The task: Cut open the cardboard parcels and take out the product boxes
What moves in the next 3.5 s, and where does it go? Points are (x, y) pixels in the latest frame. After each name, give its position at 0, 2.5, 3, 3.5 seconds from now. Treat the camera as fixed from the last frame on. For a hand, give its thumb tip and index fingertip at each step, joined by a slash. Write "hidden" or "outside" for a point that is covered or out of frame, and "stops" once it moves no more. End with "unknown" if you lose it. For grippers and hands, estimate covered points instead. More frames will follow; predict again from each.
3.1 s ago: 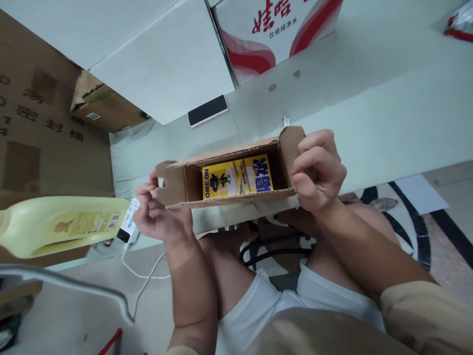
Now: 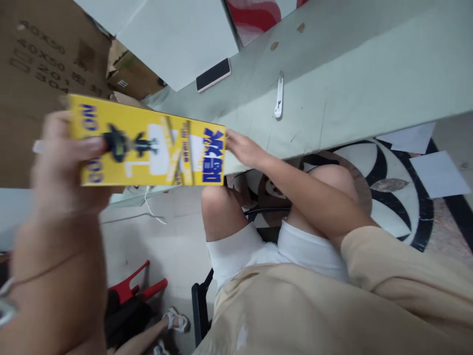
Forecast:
plain brown cardboard parcel: (132, 101) (140, 129) stops
yellow product box: hidden (137, 166) (346, 43) outside
right hand: (214, 139)/(212, 141) (166, 210)/(164, 133) (402, 55)/(412, 61) unknown

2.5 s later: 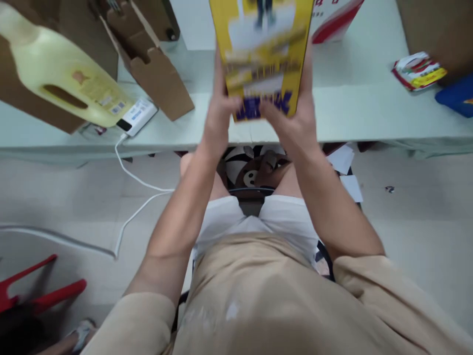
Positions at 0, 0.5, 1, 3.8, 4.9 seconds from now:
plain brown cardboard parcel: (152, 64) (152, 64) (152, 64) hidden (361, 33)
white utility knife: (285, 98) (285, 98) (285, 98) (285, 98) (227, 56)
yellow product box: (262, 49) (355, 62) outside hidden hidden
left hand: (248, 99)/(252, 60) (255, 129)/(256, 122) (256, 129)/(257, 125) (270, 120)/(266, 128) (222, 97)/(220, 105)
right hand: (267, 95)/(282, 40) (362, 96)/(364, 102) unknown

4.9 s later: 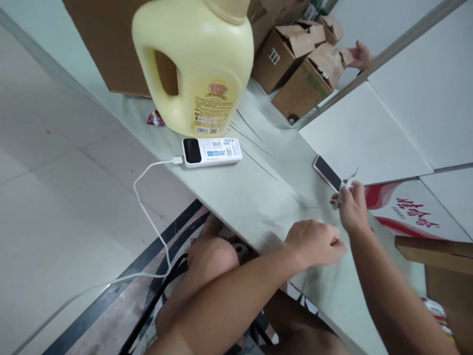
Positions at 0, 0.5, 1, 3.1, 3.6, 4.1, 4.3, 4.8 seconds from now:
white utility knife: (345, 188) (321, 71) (370, 128) hidden outside outside outside outside
cardboard parcel with green print: (309, 85) (302, 90) (309, 116) (383, 293) (385, 296) (380, 294) (375, 288) (378, 293)
left hand: (338, 247)/(329, 251) (332, 228)/(320, 229) (299, 184)/(292, 192) (411, 294)/(390, 244) (408, 296)/(390, 243) (408, 294)/(388, 242) (410, 293)/(391, 244) (415, 293)/(395, 246)
right hand: (338, 187)/(338, 186) (320, 74)/(331, 83) (352, 132)/(352, 142) unknown

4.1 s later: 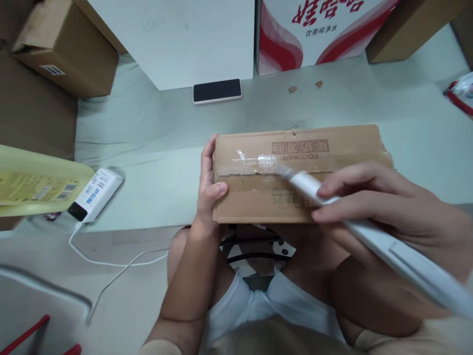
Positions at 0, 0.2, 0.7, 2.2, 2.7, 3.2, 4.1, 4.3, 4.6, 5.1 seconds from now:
white utility knife: (370, 235) (385, 235) (331, 271) (345, 261) (345, 262) (337, 196) (332, 146) stops
cardboard parcel with green print: (299, 174) (299, 172) (306, 172) (304, 172) (304, 171) (291, 174) (241, 178) (225, 193) (211, 229) (225, 226)
left hand: (226, 188)/(218, 139) (226, 186)/(219, 140) (228, 183)/(218, 139) (229, 183)/(219, 139) (227, 182)/(218, 138) (229, 178)/(215, 138) (146, 174)/(162, 165) (144, 185)/(148, 189) (132, 212)/(145, 214) (114, 201)/(136, 218)
right hand: (310, 209)/(307, 218) (317, 202)/(310, 207) (281, 265)/(275, 251) (302, 215)/(285, 232) (308, 215)/(296, 221) (341, 140)/(330, 146) (330, 173)/(318, 161) (318, 210)/(303, 209) (292, 271)/(266, 254) (343, 259)/(304, 235)

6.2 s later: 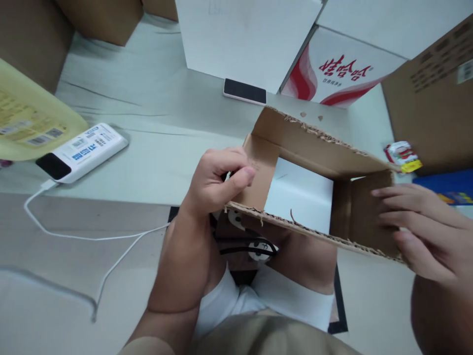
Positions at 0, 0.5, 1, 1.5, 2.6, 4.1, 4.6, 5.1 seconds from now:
cardboard parcel with green print: (314, 187) (314, 183) (304, 162) (301, 154) (308, 163) (296, 100) stops
light blue product box: (300, 195) (300, 195) (275, 178) (274, 180) (294, 155) hidden (345, 247) (343, 196)
left hand: (261, 172)/(245, 193) (255, 169)/(250, 187) (236, 175)/(244, 141) (251, 197)/(245, 152) (244, 163)/(234, 160) (219, 142)/(201, 128) (297, 203)/(297, 197) (295, 237)/(318, 200)
right hand: (388, 230)/(379, 233) (327, 207)/(316, 171) (278, 192)/(252, 140) (251, 193)/(244, 172) (314, 160)/(302, 149) unknown

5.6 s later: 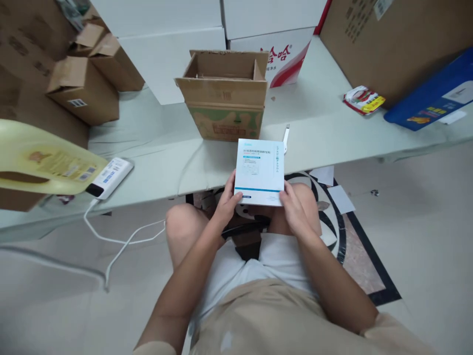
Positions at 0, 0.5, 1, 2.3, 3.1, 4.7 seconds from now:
cardboard parcel with green print: (224, 97) (224, 97) (224, 97) (224, 97) (224, 97) (288, 78)
light blue product box: (259, 172) (242, 165) (235, 127) hidden (317, 47) hidden
left hand: (239, 192)/(236, 171) (238, 211)/(211, 177) (225, 230)/(184, 180) (222, 174)/(221, 167) stops

